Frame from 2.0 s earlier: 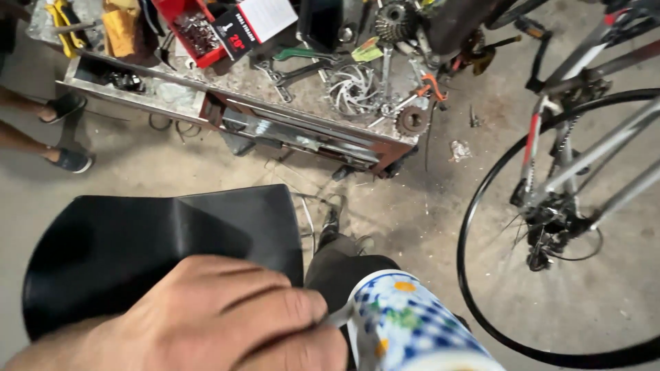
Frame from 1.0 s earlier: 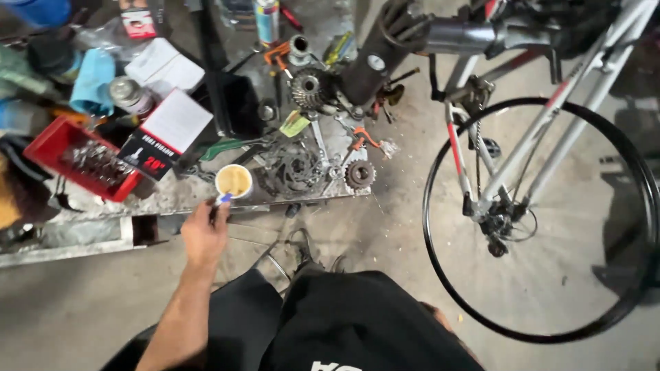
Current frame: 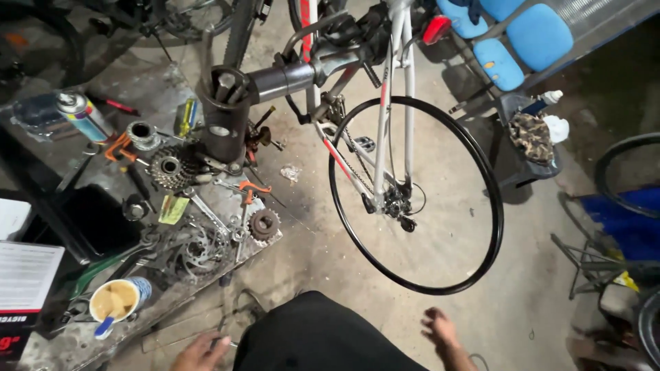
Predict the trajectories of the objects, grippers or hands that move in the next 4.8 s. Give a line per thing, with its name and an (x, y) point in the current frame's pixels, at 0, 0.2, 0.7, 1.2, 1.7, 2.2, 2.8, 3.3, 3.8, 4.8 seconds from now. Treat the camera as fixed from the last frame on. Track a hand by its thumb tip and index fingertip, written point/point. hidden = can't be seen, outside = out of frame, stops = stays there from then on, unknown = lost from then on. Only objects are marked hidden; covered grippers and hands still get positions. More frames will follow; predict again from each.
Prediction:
black bicycle rear wheel: (404, 197) (404, 197) (405, 198) (413, 201) (402, 198) (369, 206) (368, 204) (372, 205) (370, 205) (400, 198)
left hand: (228, 338)/(223, 340) (253, 330)/(250, 339) (258, 287)/(255, 285) (334, 255)/(328, 257) (421, 106)/(414, 104) (410, 95)/(403, 95) (406, 94)/(399, 93) stops
right hand: (431, 313)/(429, 306) (490, 294)/(470, 290) (491, 251)/(486, 245) (504, 238)/(495, 228) (495, 249)/(493, 233) (444, 298)/(441, 295) (433, 303)/(434, 298) (439, 294)/(439, 288) (439, 295)/(438, 293) (485, 280)/(498, 261)

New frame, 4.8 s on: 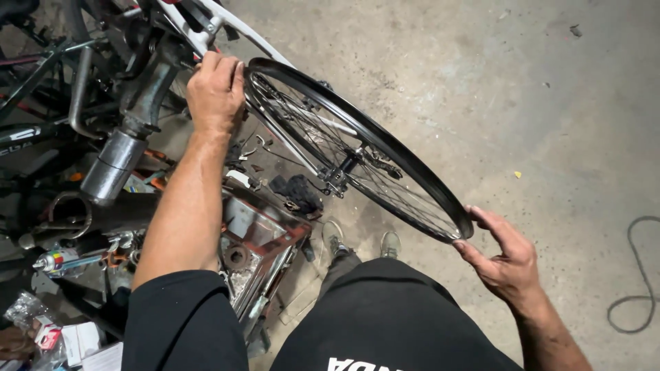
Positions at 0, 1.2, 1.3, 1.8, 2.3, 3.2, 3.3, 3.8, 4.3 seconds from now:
black bicycle rear wheel: (354, 158) (354, 158) (353, 157) (355, 155) (355, 158) (341, 177) (333, 183) (328, 191) (352, 179)
left hand: (241, 62)/(236, 65) (242, 61)/(236, 65) (243, 61)/(237, 64) (245, 62)/(239, 64) (287, 216)/(280, 200) (224, 300)/(221, 292) (233, 282)/(224, 277) (233, 274)/(229, 277) (306, 231)/(306, 234)
right hand: (457, 244)/(472, 210) (454, 246)/(458, 237) (454, 247)/(457, 235) (465, 246)/(464, 224) (472, 196)/(462, 178) (384, 123)/(353, 96) (376, 134)/(348, 108) (366, 157)/(344, 124) (371, 160)/(347, 124)

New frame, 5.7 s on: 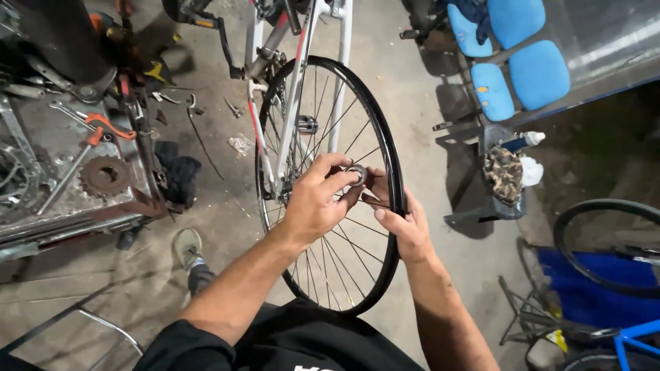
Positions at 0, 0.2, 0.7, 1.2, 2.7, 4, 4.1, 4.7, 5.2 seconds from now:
black bicycle rear wheel: (320, 188) (318, 185) (315, 185) (316, 186) (330, 201) (319, 194) (320, 193) (324, 200) (327, 198)
round metal spoke wrench: (356, 175) (358, 173) (371, 176) (377, 171) (373, 167) (373, 170) (374, 166) (378, 172) (377, 179)
left hand: (360, 184)/(355, 180) (363, 182)/(357, 177) (370, 186)/(373, 172) (368, 192)/(370, 183) (374, 175)/(376, 160) (375, 165)/(366, 158) (377, 166)/(372, 160) (377, 179)/(376, 174) (380, 169)/(378, 166)
right hand: (372, 214)/(374, 170) (373, 209)/(374, 166) (383, 209)/(385, 172) (380, 211)/(394, 158) (365, 186)/(378, 171) (378, 202)/(377, 166) (379, 199)/(377, 167) (378, 211)/(394, 162) (389, 207)/(394, 178)

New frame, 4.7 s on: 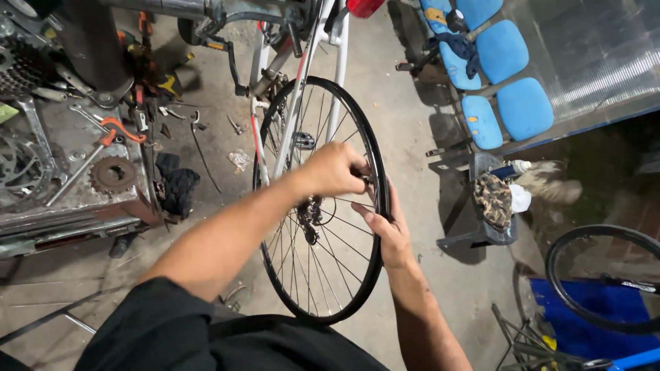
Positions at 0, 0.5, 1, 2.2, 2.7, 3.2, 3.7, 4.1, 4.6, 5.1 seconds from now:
round metal spoke wrench: (365, 177) (364, 184) (364, 187) (364, 177) (359, 188) (362, 195) (361, 193) (350, 191) (358, 172) (362, 177)
left hand: (364, 184)/(364, 180) (367, 175)/(366, 174) (366, 195)/(364, 178) (362, 181)/(360, 174) (355, 193)/(361, 184) (365, 184)/(366, 182) (359, 198)/(363, 191) (350, 203)/(350, 191) (362, 169)/(362, 159) (355, 181)/(358, 175)
right hand: (364, 212)/(380, 170) (374, 211)/(380, 186) (365, 188)/(373, 184) (358, 214)/(373, 176) (357, 224)/(379, 178) (376, 205)/(372, 180) (360, 190)/(375, 203) (384, 187)/(373, 169) (356, 205)/(365, 173) (359, 210)/(377, 169)

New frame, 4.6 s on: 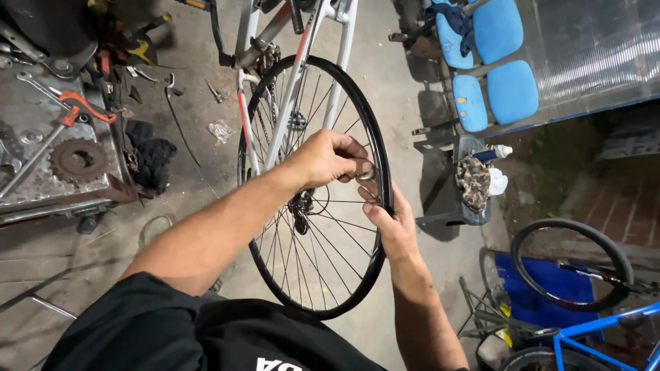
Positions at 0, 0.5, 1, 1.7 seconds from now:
left hand: (370, 169)/(369, 156) (362, 181)/(365, 175) (369, 190)/(369, 176) (368, 181)/(374, 178)
right hand: (361, 206)/(371, 171) (364, 213)/(385, 168) (367, 212)/(389, 175) (369, 210)/(376, 172)

